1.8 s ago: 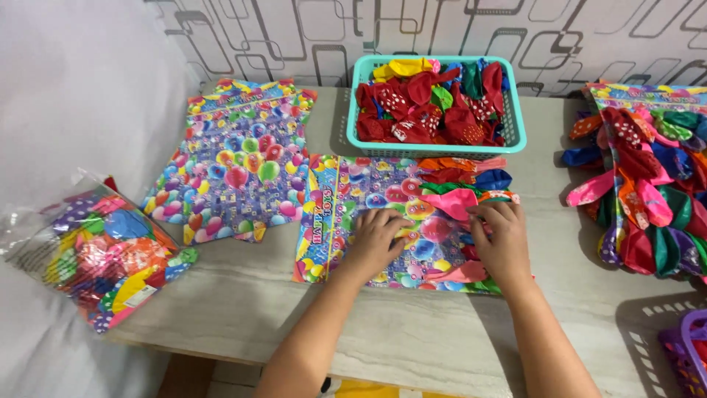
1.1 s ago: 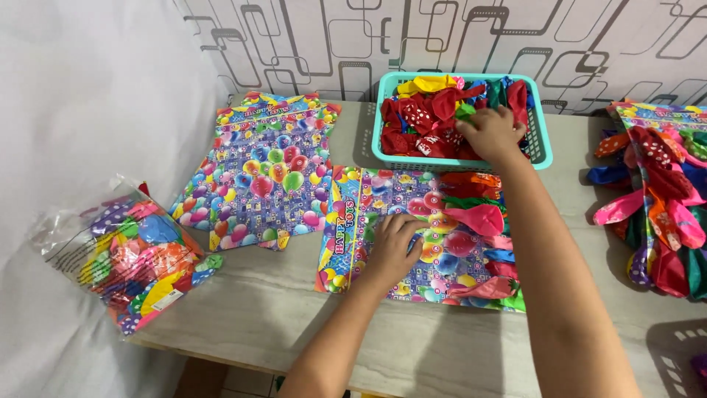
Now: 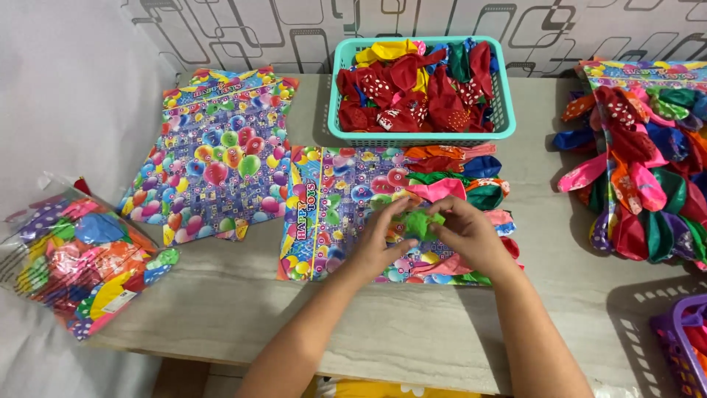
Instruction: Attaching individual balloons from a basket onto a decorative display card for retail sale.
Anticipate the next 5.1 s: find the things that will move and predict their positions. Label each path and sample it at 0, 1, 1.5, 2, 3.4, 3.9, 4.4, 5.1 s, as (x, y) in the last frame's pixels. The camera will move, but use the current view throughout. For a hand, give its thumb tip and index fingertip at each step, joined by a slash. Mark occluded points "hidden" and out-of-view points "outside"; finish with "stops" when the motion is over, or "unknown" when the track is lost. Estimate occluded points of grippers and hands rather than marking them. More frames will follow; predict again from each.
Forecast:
light green balloon: (420, 223) (406, 229) hidden hidden (424, 251) (435, 260) stops
left hand: (417, 244)/(407, 200) (401, 234)/(403, 226) (398, 228)/(403, 229) (397, 228)/(402, 230) (406, 274)/(421, 230) (399, 285)/(417, 233) (397, 254)/(395, 215) (401, 260)/(393, 218)
right hand: (429, 233)/(425, 214) (403, 238)/(400, 221) (409, 232)/(407, 234) (407, 232)/(406, 230) (412, 258)/(411, 254) (443, 252)/(437, 247) (394, 252)/(406, 205) (440, 265)/(441, 242)

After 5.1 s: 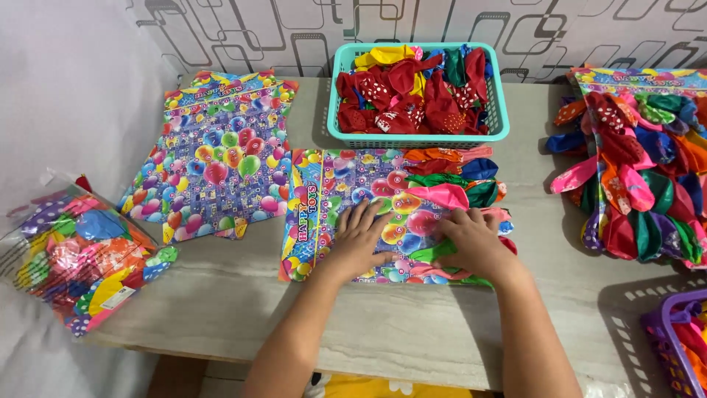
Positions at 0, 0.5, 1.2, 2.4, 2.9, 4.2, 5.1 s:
red balloon with orange dots: (447, 117) (447, 117) (447, 117) (414, 242) (409, 226) (405, 229) hidden
left hand: (399, 257)/(392, 216) (380, 222)/(386, 204) (367, 211)/(379, 198) (417, 249)/(418, 258) (411, 238)/(409, 216) (400, 224)/(403, 228) (407, 300)/(409, 216)
right hand: (437, 263)/(438, 240) (476, 232)/(492, 230) (439, 142)/(451, 127) (420, 216)/(415, 217) (409, 227)/(407, 219) (413, 235)/(407, 232) (421, 235)/(417, 234)

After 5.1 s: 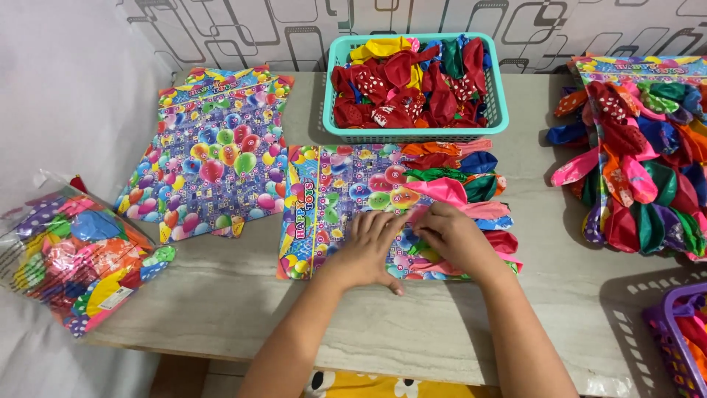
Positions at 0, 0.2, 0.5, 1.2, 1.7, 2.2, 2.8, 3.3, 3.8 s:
left hand: (406, 297)/(408, 213) (406, 280)/(420, 222) (410, 269)/(428, 230) (414, 262)/(430, 240) (415, 261)/(431, 240) (400, 252)/(404, 224) (394, 241)/(395, 215) stops
right hand: (420, 232)/(415, 231) (414, 233)/(411, 233) (419, 238)/(418, 236) (415, 241)/(414, 235) (413, 238)/(412, 230) (464, 230)/(463, 226) (448, 262)/(449, 229) (459, 264)/(454, 251) (437, 225)/(435, 211)

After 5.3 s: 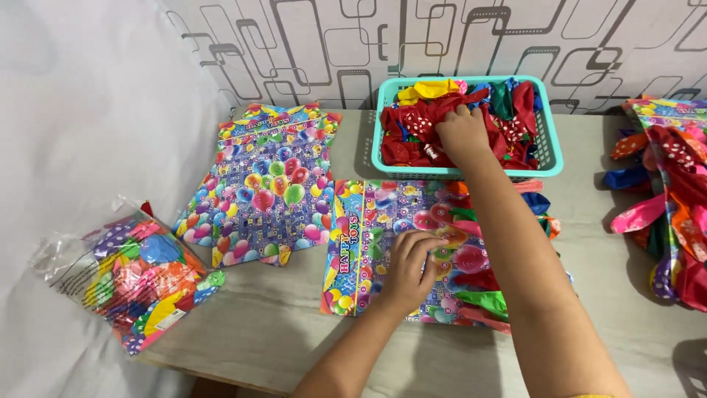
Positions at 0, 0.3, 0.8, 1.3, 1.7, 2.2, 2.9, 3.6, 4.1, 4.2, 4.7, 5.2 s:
pink balloon: hidden (453, 138) (502, 158) stops
blue polka-dot balloon: hidden hidden hidden hidden (485, 91) (488, 249) (480, 262) (463, 237) hidden hidden hidden hidden
left hand: (429, 256)/(447, 243) (429, 256)/(448, 242) (431, 259)/(450, 247) (441, 144)/(450, 134) (466, 129)/(462, 106) (464, 216)/(479, 206) (461, 244)/(455, 238) (451, 236)/(453, 233) (450, 230)/(452, 235) (445, 226)/(448, 225) (347, 207)/(331, 200) (345, 221)/(350, 213)
right hand: (444, 132)/(442, 134) (472, 131)/(476, 125) (526, 131)/(524, 126) (476, 108)/(473, 109) (481, 95)/(482, 91) (480, 215)/(486, 215) (459, 245)/(460, 235) (461, 235)/(458, 230) (457, 237)/(454, 232) (458, 234)/(456, 230) (456, 235)/(455, 236) (454, 238)/(452, 238)

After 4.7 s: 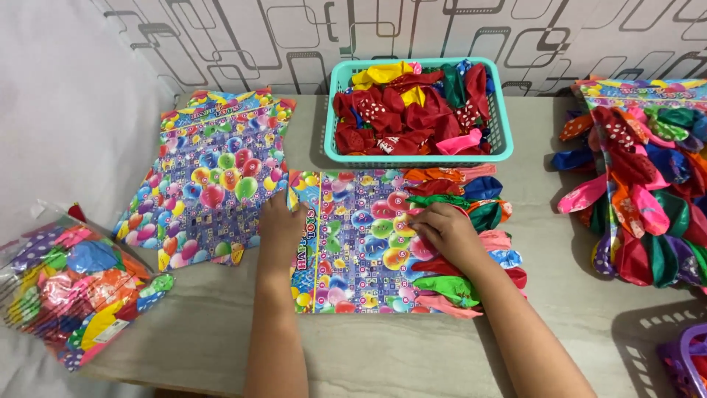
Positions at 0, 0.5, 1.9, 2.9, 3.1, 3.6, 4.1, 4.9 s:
blue polka-dot balloon: hidden hidden hidden (411, 229) (433, 227) (433, 227) (433, 227) (429, 223)
left hand: (302, 201)/(286, 194) (298, 216)/(305, 207) (298, 221)/(306, 209) (300, 227)/(297, 208) (301, 225)/(296, 208) (295, 213)/(281, 193) stops
right hand: (415, 224)/(413, 225) (413, 228)/(411, 227) (408, 236)/(408, 235) (403, 233)/(404, 205) (444, 210)/(456, 186) (457, 202)/(448, 193) (453, 201)/(449, 189) (440, 220)/(443, 211)

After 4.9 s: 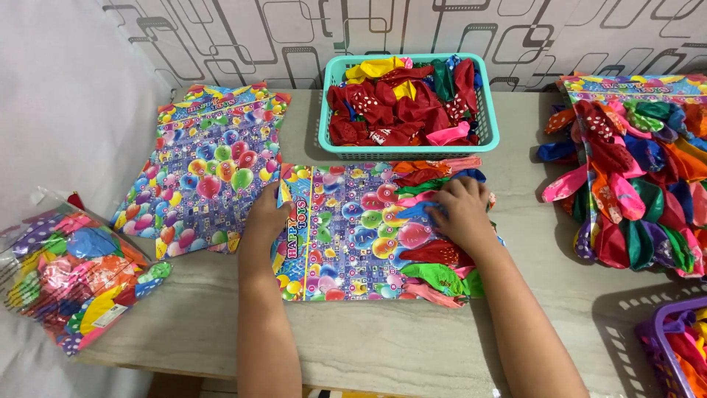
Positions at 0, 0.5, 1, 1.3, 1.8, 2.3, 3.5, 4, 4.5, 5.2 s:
red balloon with white dots: hidden hidden hidden hidden hidden hidden (388, 102) (441, 193) (410, 231) (408, 227)
left hand: (291, 202)/(276, 185) (287, 202)/(271, 183) (288, 202)/(274, 182) (288, 201)/(274, 181) (393, 216)/(392, 191) (395, 221)/(390, 195) (387, 215)/(388, 196) (381, 215)/(391, 199) (400, 222)/(403, 211) (397, 225)/(398, 206)
right hand: (431, 210)/(434, 201) (410, 211)/(410, 184) (422, 200)/(424, 175) (429, 197)/(433, 177) (416, 211)/(421, 182) (426, 195)/(429, 179) (392, 102)/(384, 96) (455, 194)/(450, 185) (411, 215)/(404, 208) (398, 232)/(394, 213)

